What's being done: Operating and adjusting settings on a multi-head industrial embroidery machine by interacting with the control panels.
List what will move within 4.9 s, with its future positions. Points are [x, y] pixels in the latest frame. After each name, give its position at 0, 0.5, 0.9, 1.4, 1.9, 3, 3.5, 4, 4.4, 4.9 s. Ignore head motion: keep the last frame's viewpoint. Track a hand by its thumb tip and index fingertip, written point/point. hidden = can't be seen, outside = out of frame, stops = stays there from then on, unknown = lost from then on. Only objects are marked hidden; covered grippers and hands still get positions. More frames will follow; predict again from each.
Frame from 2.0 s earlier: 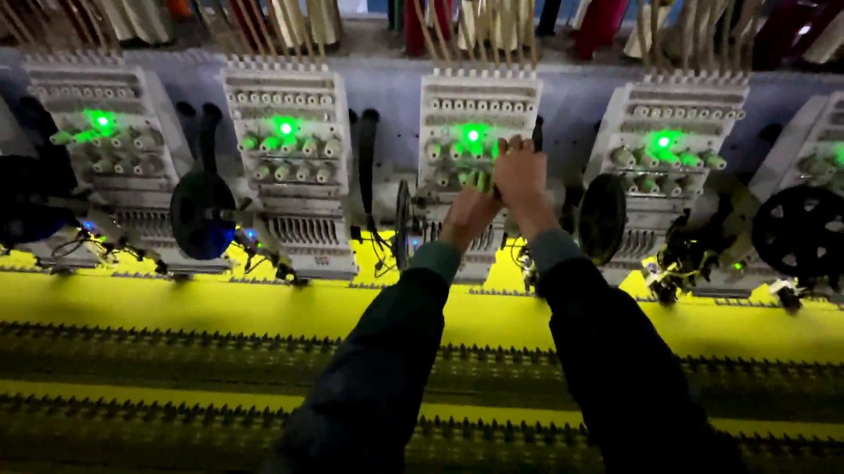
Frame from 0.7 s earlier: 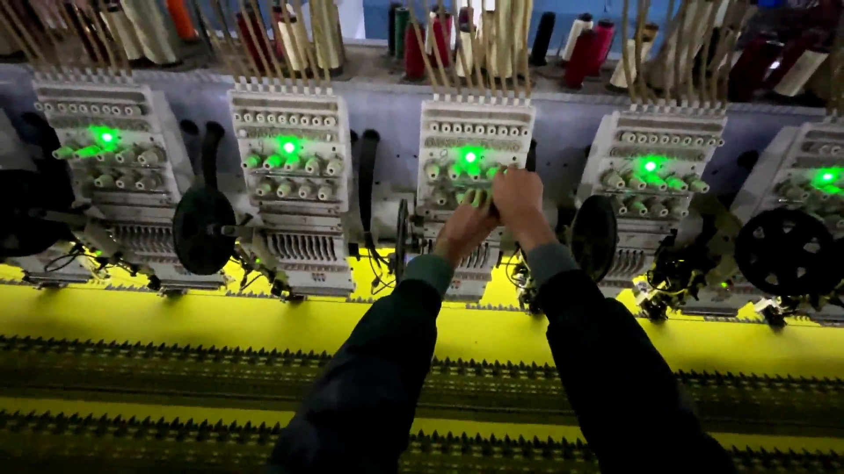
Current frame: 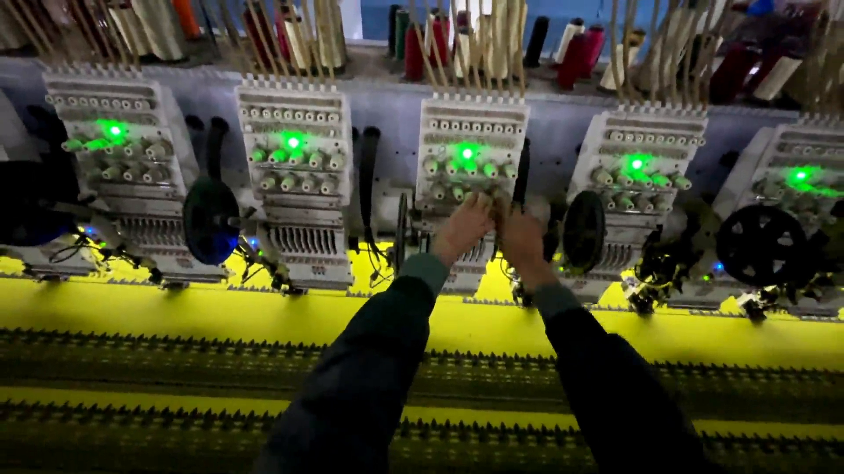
left hand: [480, 219]/[478, 213] [484, 255]/[485, 224] [481, 277]/[483, 249] [471, 303]/[485, 264] [446, 277]/[456, 254] [473, 189]/[472, 204] [467, 196]/[468, 199] [458, 171]/[458, 183] [464, 128]/[479, 129] [473, 137]/[470, 130]
right hand: [504, 229]/[507, 231] [481, 251]/[487, 218] [471, 303]/[477, 266] [472, 297]/[477, 272] [467, 283]/[473, 255] [463, 205]/[463, 217] [469, 207]/[466, 208] [467, 203]/[466, 196] [467, 210]/[461, 196] [465, 215]/[456, 197]

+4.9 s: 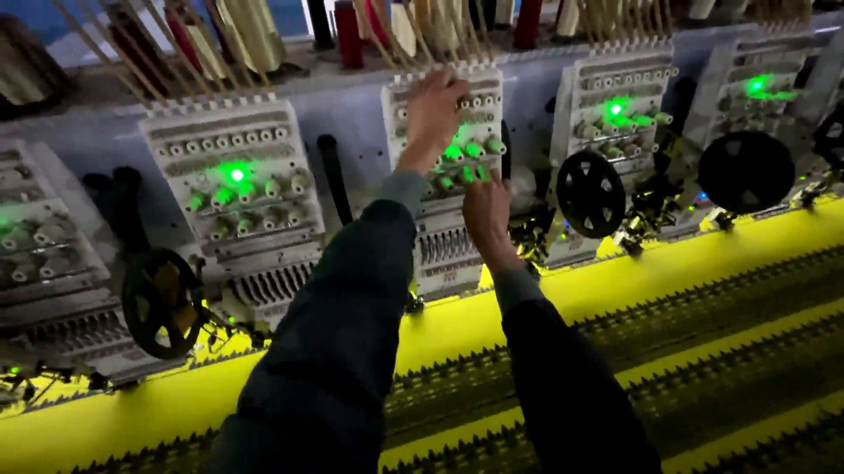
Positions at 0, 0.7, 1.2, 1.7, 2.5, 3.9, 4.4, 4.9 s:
left hand: [469, 106]/[465, 99] [464, 106]/[467, 101] [474, 104]/[463, 96] [468, 101]/[466, 100] [447, 104]/[467, 85] outside/[438, 436] outside outside
right hand: [478, 188]/[463, 172] [476, 188]/[466, 168] [475, 187]/[464, 167] [474, 189]/[461, 174] [477, 198]/[457, 174] outside/[441, 446] outside outside

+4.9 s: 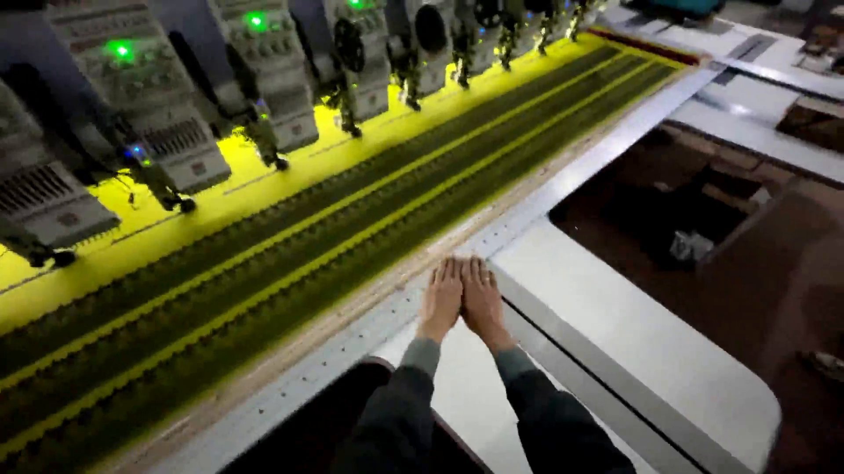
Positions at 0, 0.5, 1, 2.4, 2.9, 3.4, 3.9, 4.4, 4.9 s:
left hand: [461, 285]/[461, 260] [479, 320]/[479, 291] [507, 327]/[507, 297] [557, 220]/[547, 202] [534, 199]/[524, 182] [494, 165]/[485, 152] [449, 151]/[450, 131] [431, 137]/[431, 120] [414, 55]/[404, 24]
right hand: [460, 301]/[466, 261] [482, 335]/[486, 291] [508, 341]/[510, 294] [565, 236]/[556, 198] [546, 210]/[536, 179] [502, 168]/[495, 143] [453, 160]/[449, 124] [437, 149]/[427, 125] [412, 27]/[414, 30]

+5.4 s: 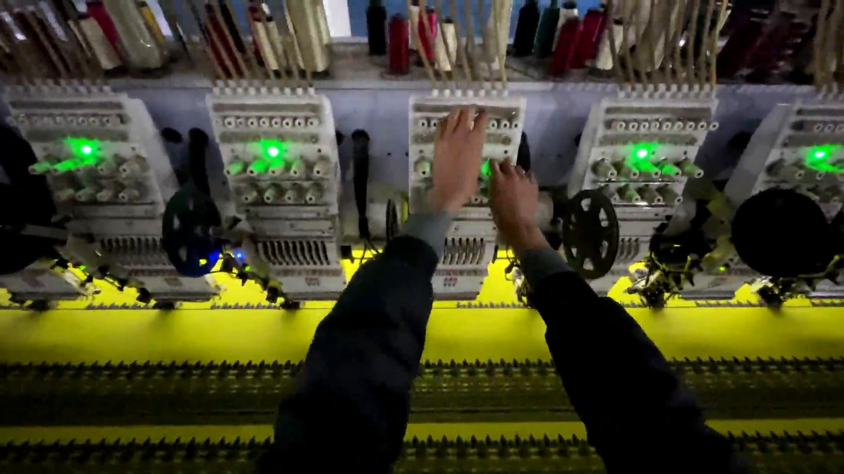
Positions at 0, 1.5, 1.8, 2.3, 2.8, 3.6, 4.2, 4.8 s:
right hand: [494, 178]/[491, 159] [491, 167]/[489, 156] [494, 168]/[489, 153] [493, 170]/[487, 154] [490, 177]/[488, 155] [485, 185]/[482, 160] [482, 190]/[484, 161] [485, 184]/[485, 159]

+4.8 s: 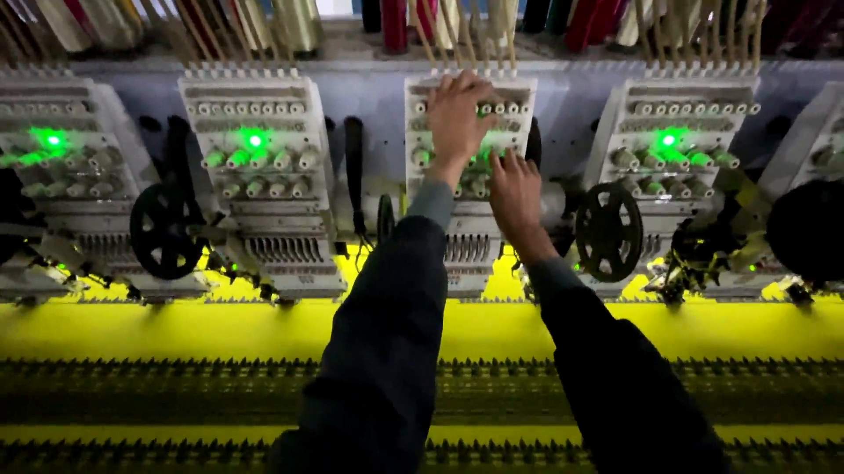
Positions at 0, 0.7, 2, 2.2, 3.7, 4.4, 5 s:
left hand: [503, 117]/[494, 107] [506, 115]/[496, 104] [509, 118]/[498, 107] [507, 113]/[500, 102] [514, 117]/[504, 109] [519, 131]/[508, 106] [514, 118]/[504, 101]
right hand: [493, 183]/[492, 156] [489, 178]/[508, 152] [507, 179]/[505, 157] [507, 176]/[506, 154] [513, 182]/[513, 152] [507, 184]/[506, 160] [498, 179]/[508, 179]

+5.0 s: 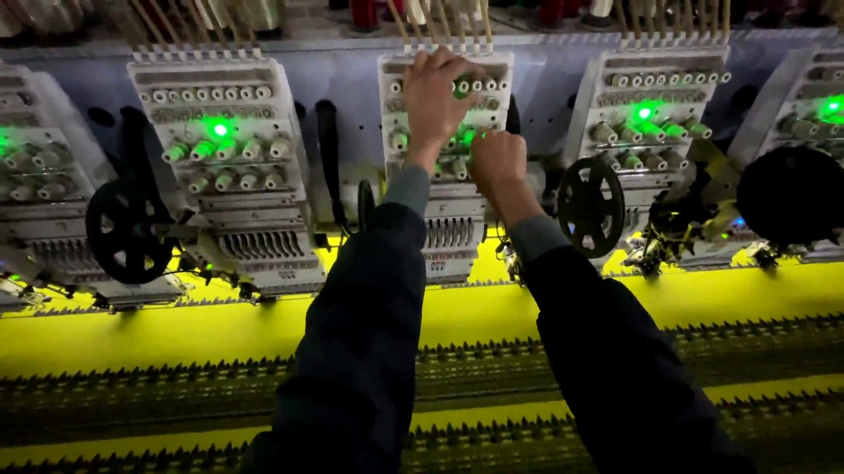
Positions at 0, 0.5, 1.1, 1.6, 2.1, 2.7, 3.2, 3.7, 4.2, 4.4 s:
white thread tension knob: [492, 140] [506, 135] [522, 140] [578, 154] stops
left hand: [486, 88]/[476, 71] [477, 80]/[474, 70] [466, 86]/[468, 69] [463, 119]/[473, 84] [483, 118]/[473, 95] [579, 177]/[577, 171] [614, 107]/[633, 85] [607, 98]/[628, 71] [618, 86]/[631, 77] [596, 94]/[626, 67]
right hand: [473, 154]/[484, 154] [474, 157]/[477, 155] [468, 155]/[465, 145] [551, 150]/[547, 136] [622, 171]/[620, 153] [624, 187]/[619, 180] [604, 156]/[614, 128] [620, 143]/[617, 130] [616, 158]/[616, 126] [616, 168]/[618, 137]

